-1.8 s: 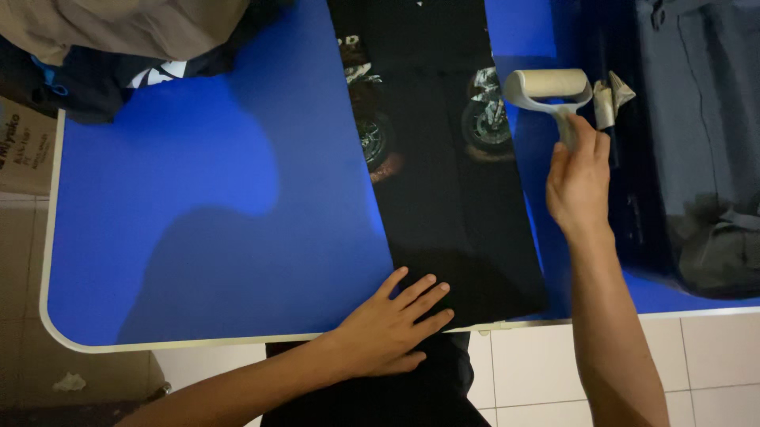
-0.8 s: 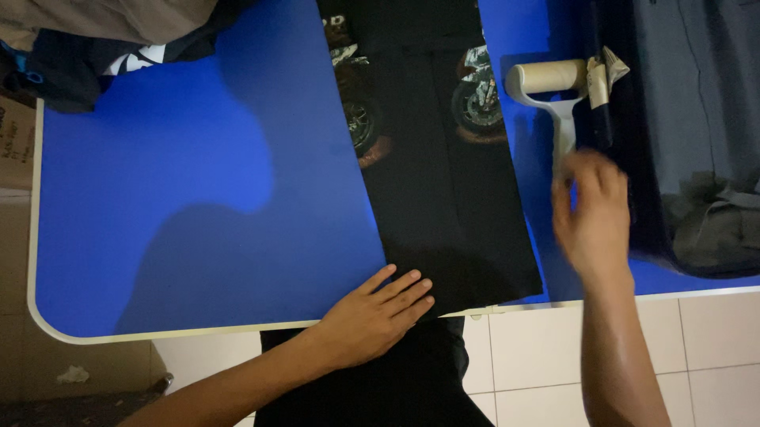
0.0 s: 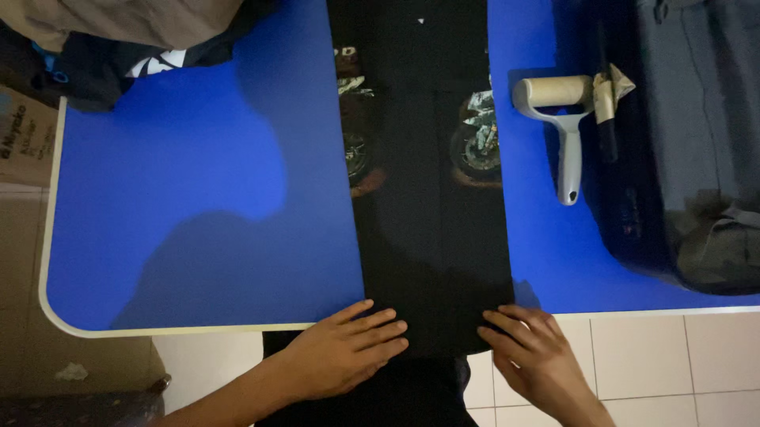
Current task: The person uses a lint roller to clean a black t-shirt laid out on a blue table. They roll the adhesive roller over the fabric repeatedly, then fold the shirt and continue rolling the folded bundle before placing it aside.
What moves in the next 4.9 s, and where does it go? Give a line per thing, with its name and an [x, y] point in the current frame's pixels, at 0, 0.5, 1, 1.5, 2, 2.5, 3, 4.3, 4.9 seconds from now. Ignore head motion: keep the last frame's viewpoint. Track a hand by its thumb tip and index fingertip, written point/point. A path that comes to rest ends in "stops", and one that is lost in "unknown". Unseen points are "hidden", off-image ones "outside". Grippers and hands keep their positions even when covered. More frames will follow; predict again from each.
black printed t-shirt: [425, 166] [417, 131] [412, 100] [413, 97] [414, 96] [413, 98] [414, 94] stops
left hand: [379, 370]/[403, 343] [368, 240]/[381, 224] [357, 119]/[364, 114] [350, 108]/[349, 97] [399, 203]/[401, 153] [392, 193]/[383, 134] [363, 119]/[357, 107] [411, 163]/[400, 104] [397, 145]/[367, 89]
right hand: [496, 348]/[483, 328] [517, 229]/[514, 202] [475, 124]/[482, 89] [467, 110]/[477, 78] [428, 180]/[437, 131] [436, 176]/[452, 128] [470, 107]/[473, 85] [415, 147]/[432, 98] [428, 136]/[459, 88]

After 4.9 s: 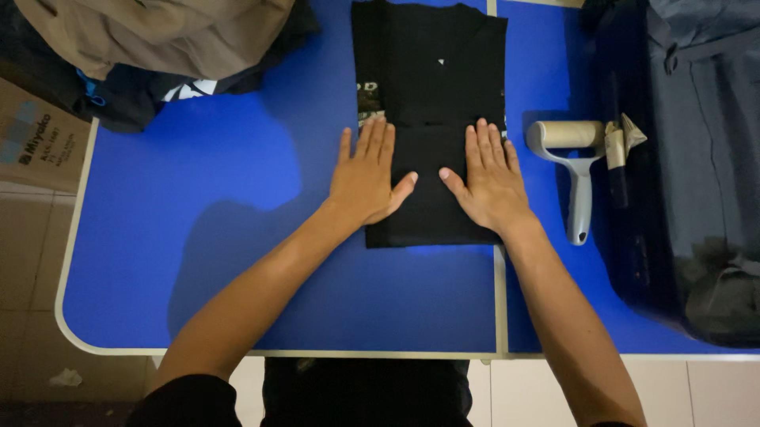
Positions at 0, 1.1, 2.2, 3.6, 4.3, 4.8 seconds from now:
gray-handled lint roller: [576, 163] [576, 163] [467, 223] [519, 228] [473, 131] [468, 161]
left hand: [412, 175]/[386, 122] [404, 226]/[387, 173] [381, 281]/[387, 239] [429, 266]/[439, 222] [433, 265]/[441, 218] [433, 278]/[444, 229]
right hand: [442, 168]/[473, 124] [466, 209]/[494, 166] [498, 258]/[482, 222] [540, 274]/[535, 237] [482, 162]/[485, 134] [483, 198]/[482, 167]

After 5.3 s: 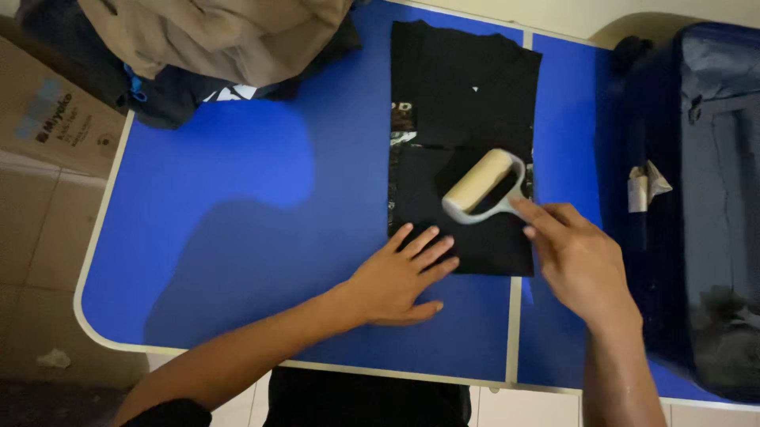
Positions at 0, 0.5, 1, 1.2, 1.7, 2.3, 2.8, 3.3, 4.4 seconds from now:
gray-handled lint roller: [496, 198] [428, 160] [428, 170] [433, 169] [435, 213] [443, 267] [456, 270] [484, 259] [511, 217]
left hand: [437, 307]/[451, 260] [430, 317]/[448, 268] [419, 321]/[434, 266] [409, 288]/[414, 265] [408, 174]/[421, 154] [412, 189]/[428, 163] [402, 202]/[417, 174] [389, 254]/[397, 189] [420, 305]/[439, 268]
right hand: [529, 230]/[517, 201] [458, 186]/[443, 160] [455, 198]/[442, 173] [462, 200]/[452, 174] [457, 251]/[447, 221] [473, 312]/[460, 280] [495, 312]/[479, 290] [522, 289]/[508, 256] [547, 243]/[538, 212]

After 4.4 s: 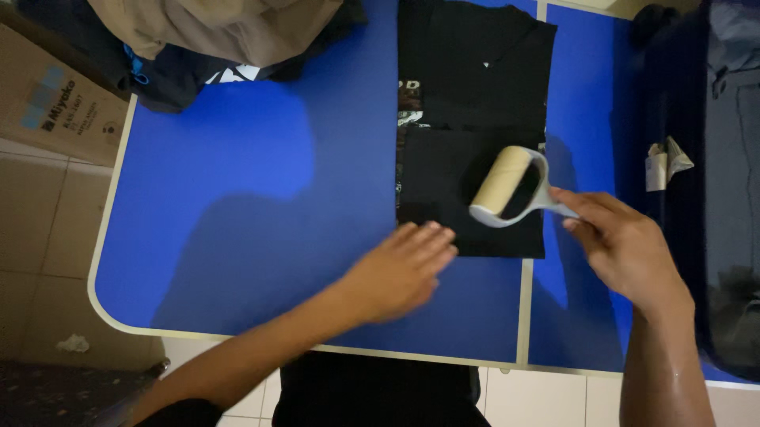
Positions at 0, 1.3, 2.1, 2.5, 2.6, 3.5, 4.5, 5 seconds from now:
gray-handled lint roller: [526, 195] [518, 178] [545, 223] [564, 242] [553, 237] [531, 261] [495, 243] [432, 220]
left hand: [432, 285]/[451, 248] [469, 291]/[483, 243] [475, 294]/[495, 250] [485, 221]/[504, 196] [489, 206]/[510, 186] [496, 206]/[515, 185] [395, 305]/[402, 263] [386, 310]/[388, 285]
right hand: [564, 220]/[555, 189] [531, 216]/[530, 185] [561, 262]/[560, 231] [584, 287]/[582, 253] [574, 282]/[571, 249] [547, 304]/[543, 269] [535, 272]/[506, 244] [469, 244]/[444, 225]

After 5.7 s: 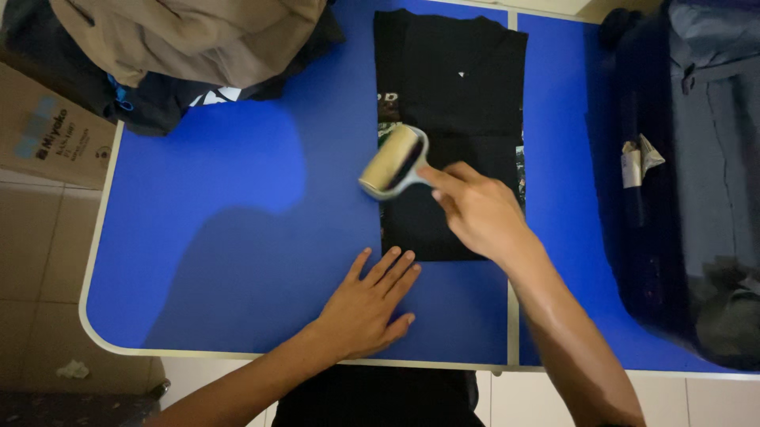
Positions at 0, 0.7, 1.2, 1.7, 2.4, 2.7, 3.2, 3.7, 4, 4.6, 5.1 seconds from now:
black printed t-shirt: [451, 136] [451, 136] [451, 136] [456, 138] [454, 143] [449, 176] [438, 247] [450, 193] [443, 181] stops
gray-handled lint roller: [407, 170] [577, 149] [595, 156] [624, 160] stops
left hand: [410, 318]/[413, 267] [394, 272]/[404, 245] [388, 265]/[395, 248] [390, 265]/[391, 255] [384, 265]/[388, 253] [374, 300]/[378, 285] [357, 371]/[357, 366] [387, 129]/[390, 123] [399, 116]/[398, 107] [420, 149]/[420, 122] [438, 214]/[430, 157]
right hand: [437, 192]/[420, 172] [582, 188]/[589, 161] [588, 196]/[606, 170] [509, 282]/[506, 257] [510, 272]/[509, 258] [500, 311]/[498, 297] [511, 388]/[500, 367] [534, 155]/[533, 140] [508, 118]/[515, 107] [493, 140]/[502, 118] [451, 188]/[478, 143]

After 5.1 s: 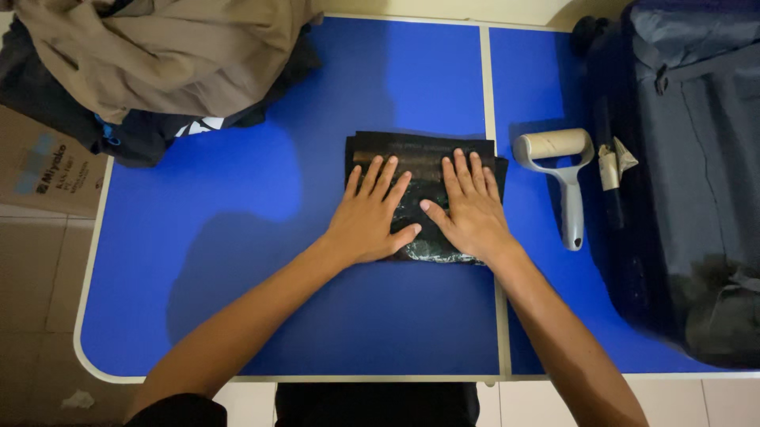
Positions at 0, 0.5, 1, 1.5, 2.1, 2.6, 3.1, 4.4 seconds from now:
gray-handled lint roller: [563, 171] [563, 171] [563, 171] [552, 171] [449, 238] [359, 210] [311, 177] [269, 243]
left hand: [415, 229]/[403, 174] [412, 181]/[394, 135] [415, 221]/[401, 170] [435, 304]/[445, 258] [380, 306]/[371, 254] [370, 311]/[358, 263] [370, 309]/[356, 263] [346, 309]/[331, 270]
right hand: [426, 202]/[450, 157] [429, 180]/[460, 139] [455, 227]/[478, 181] [549, 214]/[574, 174] [518, 280]/[499, 238] [442, 239]/[422, 201] [400, 197]/[383, 165] [387, 253]/[359, 228]

